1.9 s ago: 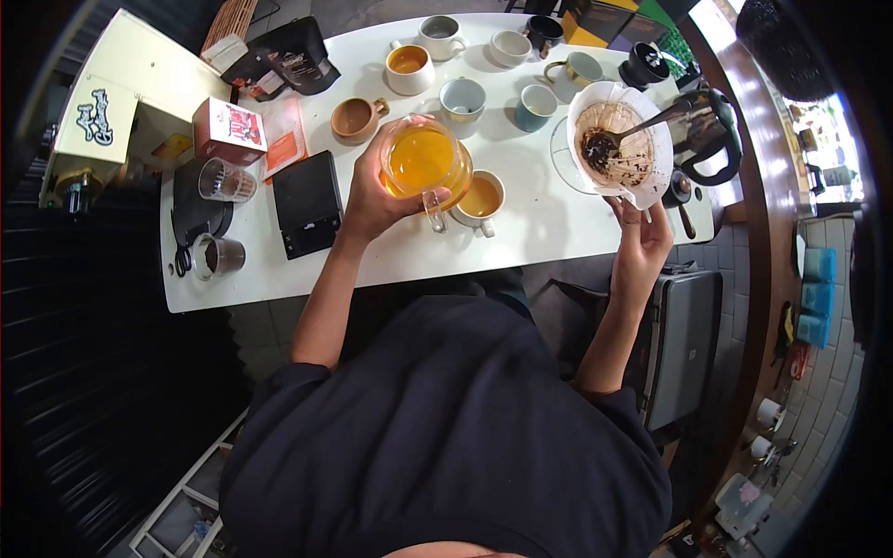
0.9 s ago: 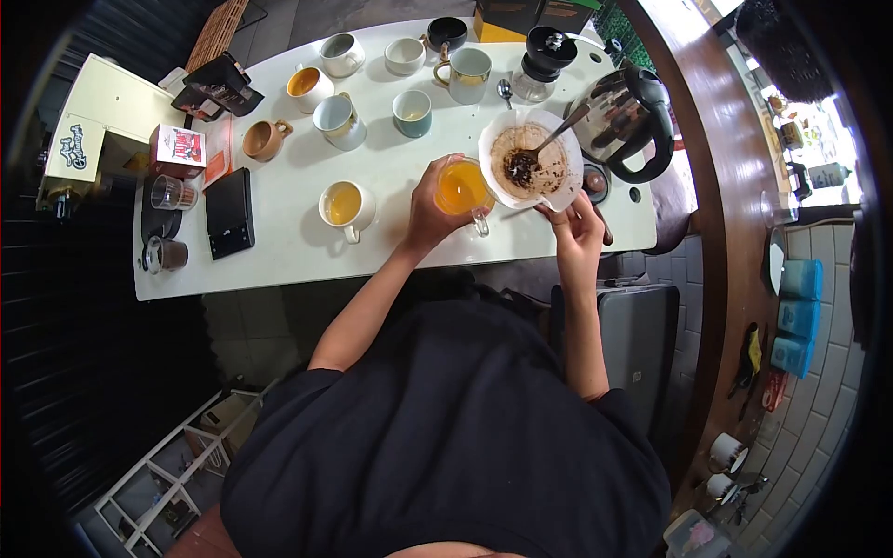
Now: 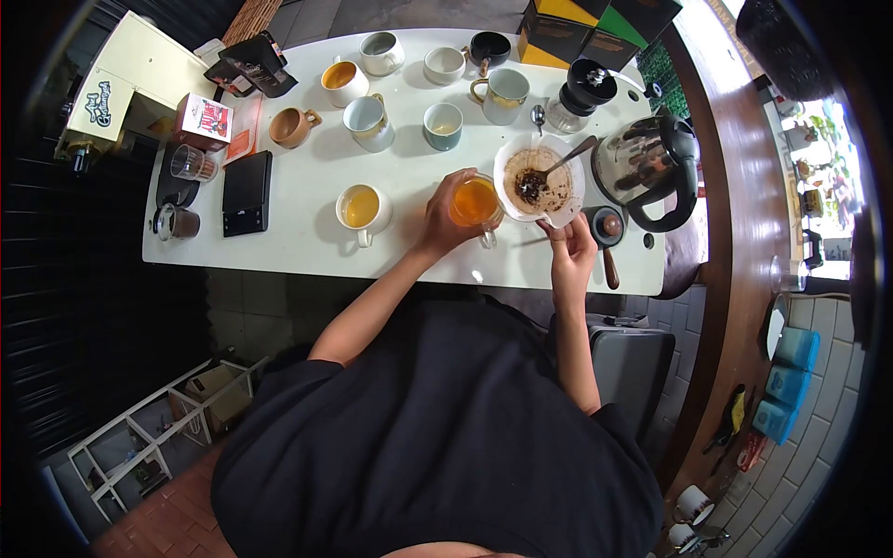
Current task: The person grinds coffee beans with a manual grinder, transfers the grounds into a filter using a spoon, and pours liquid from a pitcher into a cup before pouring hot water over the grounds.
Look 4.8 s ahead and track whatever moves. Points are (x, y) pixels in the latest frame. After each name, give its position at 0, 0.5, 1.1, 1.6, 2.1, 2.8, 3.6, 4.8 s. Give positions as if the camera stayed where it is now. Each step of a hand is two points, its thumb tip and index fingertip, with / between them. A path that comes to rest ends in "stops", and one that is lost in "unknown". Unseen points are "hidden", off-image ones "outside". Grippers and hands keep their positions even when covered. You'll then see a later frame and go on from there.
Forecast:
coffee dripper with paper filter and spoon: (539, 180) (543, 173) (530, 163) (522, 163) (521, 162) (516, 155) stops
grey-green mug with gold handle: (505, 95) (505, 95) (505, 95) (505, 95) (505, 95) (505, 95) (505, 93) (506, 66)
left hand: (497, 225)/(472, 173) (477, 236)/(446, 173) (468, 231)/(438, 176) (393, 183)/(376, 147) (381, 229)/(369, 174) (369, 187)/(358, 137) (492, 78)/(486, 83) (491, 57)/(478, 65)
right hand: (552, 222)/(551, 206) (554, 213)/(548, 203) (538, 208)/(537, 198) (525, 203)/(526, 196) (520, 201)/(519, 194) (478, 230)/(482, 235) (490, 228)/(492, 239) (494, 219)/(496, 225)

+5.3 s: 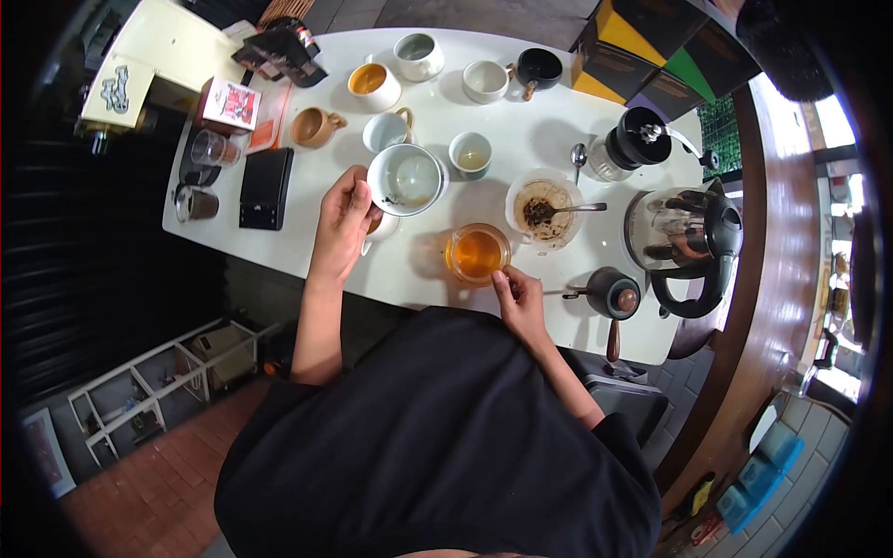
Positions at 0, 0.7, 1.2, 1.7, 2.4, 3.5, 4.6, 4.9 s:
glass coffee pitcher: (476, 252) (498, 306) (560, 295) (569, 281) (559, 278) (566, 277) (524, 281) (530, 270)
grey-green mug with gold handle: (406, 179) (417, 253) (483, 271) (499, 274) (498, 272) (498, 274) (465, 260) (474, 252)
left hand: (365, 178)/(377, 192) (382, 230)/(384, 254) (452, 238)/(447, 262) (474, 243)/(466, 267) (476, 243)/(472, 262) (472, 244)/(461, 265) (438, 237)/(429, 256) (444, 233)/(438, 253)
right hand: (493, 273)/(498, 290) (533, 323)/(547, 344) (596, 310)/(615, 333) (597, 295)/(629, 316) (584, 294)/(608, 293) (586, 292)/(610, 293) (537, 280)/(565, 310) (544, 272)/(575, 306)

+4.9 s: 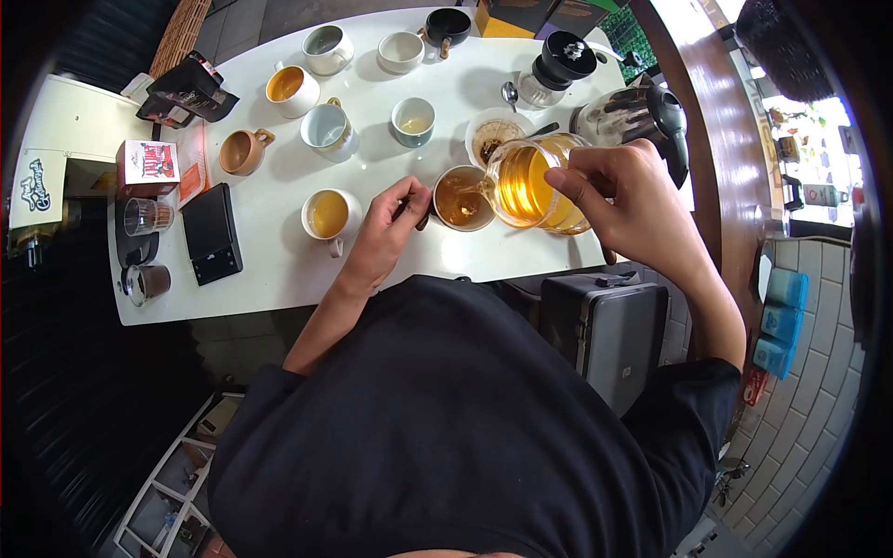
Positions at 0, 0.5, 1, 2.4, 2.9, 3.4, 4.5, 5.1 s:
glass coffee pitcher: (537, 183) (539, 175) (546, 170) (542, 182) (514, 184) (540, 192) (545, 212) (548, 208)
grey-green mug with gold handle: (463, 198) (467, 196) (471, 197) (466, 200) (452, 204) (443, 198) (444, 180) (444, 180)
left hand: (427, 191)/(425, 214) (431, 191)/(429, 213) (435, 194)/(429, 214) (432, 191)/(426, 216) (425, 195)/(420, 217) (414, 195)/(412, 214) (413, 185)/(405, 171) (349, 151)/(315, 113)
right hand: (557, 175)/(592, 198) (558, 171)/(599, 192) (561, 169)/(603, 186) (553, 183)/(583, 198) (533, 182)/(570, 200) (589, 189)/(604, 225) (595, 212)/(603, 249) (600, 209)/(608, 245)

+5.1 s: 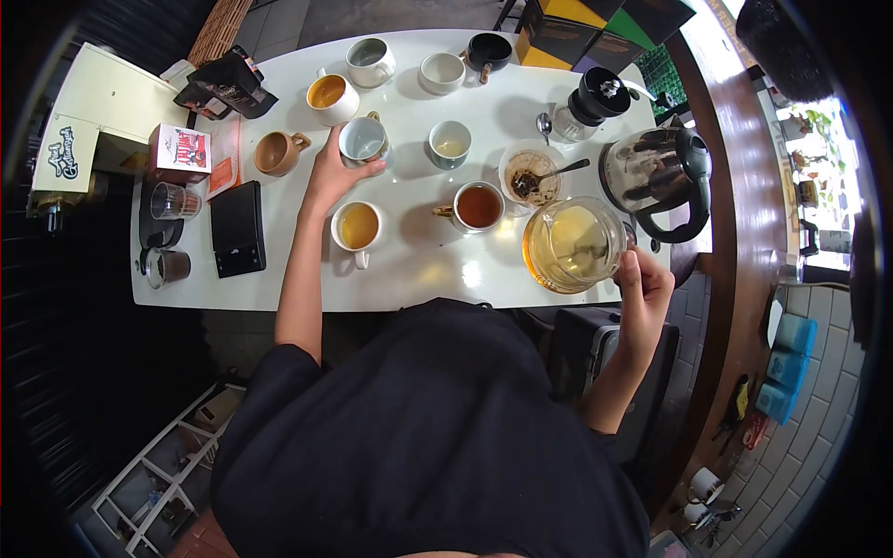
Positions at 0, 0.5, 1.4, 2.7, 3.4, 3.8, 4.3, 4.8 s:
glass coffee pitcher: (573, 244) (576, 223) (507, 207) (485, 143) (467, 152) (460, 136) (453, 110) (495, 110)
pale blue mug with gold handle: (363, 141) (358, 129) (457, 223) (466, 224) (450, 225) (439, 216) (431, 209) (436, 205)
left hand: (385, 167)/(355, 125) (386, 153)/(360, 117) (472, 269)/(457, 189) (482, 269)/(467, 202) (483, 267)/(466, 183) (474, 260)/(450, 162) (467, 252)/(444, 162) (477, 253)/(453, 161)
right hand: (622, 250)/(627, 284) (627, 222)/(640, 262) (519, 229)/(568, 232) (481, 241)/(531, 209) (504, 243)/(527, 227) (496, 228)/(521, 214) (504, 222)/(526, 193) (518, 227)/(588, 217)

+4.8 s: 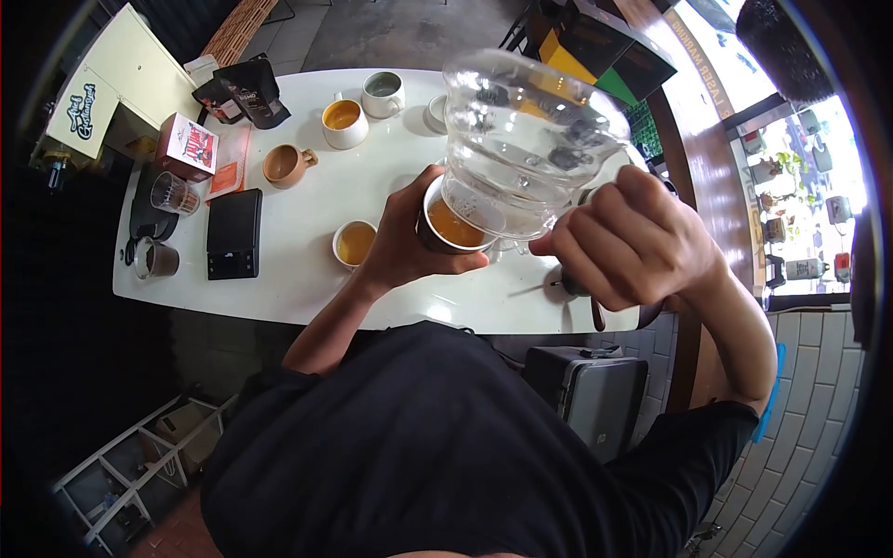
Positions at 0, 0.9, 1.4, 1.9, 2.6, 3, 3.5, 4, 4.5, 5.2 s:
glass coffee pitcher: (525, 142) (516, 287) (524, 295) (527, 293) (534, 301) (519, 299) (478, 283) (470, 272) (457, 260) (443, 250)
grey-green mug with gold handle: hidden (472, 236) (472, 236) (472, 236) (474, 236) (455, 225) (419, 204) (411, 203) stops
pale blue mug with gold handle: (452, 220) (357, 165) (367, 160) stops
white ceramic mug: (354, 244) (354, 244) (354, 244) (354, 244) (354, 244) (354, 244) (354, 244) (354, 244) (357, 246) (335, 225)
left hand: (484, 263)/(470, 185) (378, 183)/(355, 151) (388, 176)/(367, 148) (383, 182)/(356, 148) (480, 260)/(475, 207) (466, 247)/(452, 199) (437, 224)/(411, 179) (422, 237)/(383, 181) (373, 268)/(330, 224) (353, 245)/(315, 213)
right hand: (534, 229)/(585, 223) (563, 301)/(553, 331) (565, 309)/(554, 336) (566, 311)/(553, 335) (573, 315)/(562, 340) (555, 308)/(546, 333) (503, 287)/(506, 314) (492, 277)/(495, 303) (481, 265)/(486, 289) (465, 258)/(470, 269)

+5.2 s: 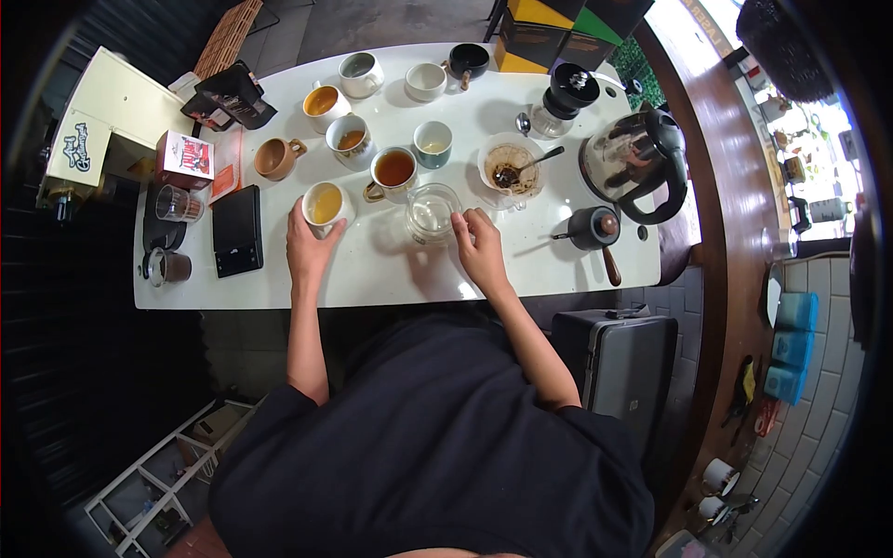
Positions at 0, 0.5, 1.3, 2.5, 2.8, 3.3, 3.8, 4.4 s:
glass coffee pitcher: (433, 213) (463, 227) stops
coffee dripper with paper filter and spoon: (509, 166) (509, 166) (507, 167) (484, 196) (484, 194) (477, 194) (468, 196) (468, 196)
left hand: (344, 222)/(304, 197) (410, 242)/(385, 208) (430, 255)/(407, 212) (454, 267)/(439, 221) (453, 268)/(440, 223) (452, 268)/(440, 227) (405, 252)/(397, 240) (230, 261)/(209, 263)
right hand: (455, 218)/(464, 230) (529, 213)/(545, 197) (506, 199)/(497, 211) (505, 242)/(498, 254) (503, 238)/(496, 250) (496, 237)/(497, 230) (559, 268)/(556, 276) (364, 343)/(367, 337)

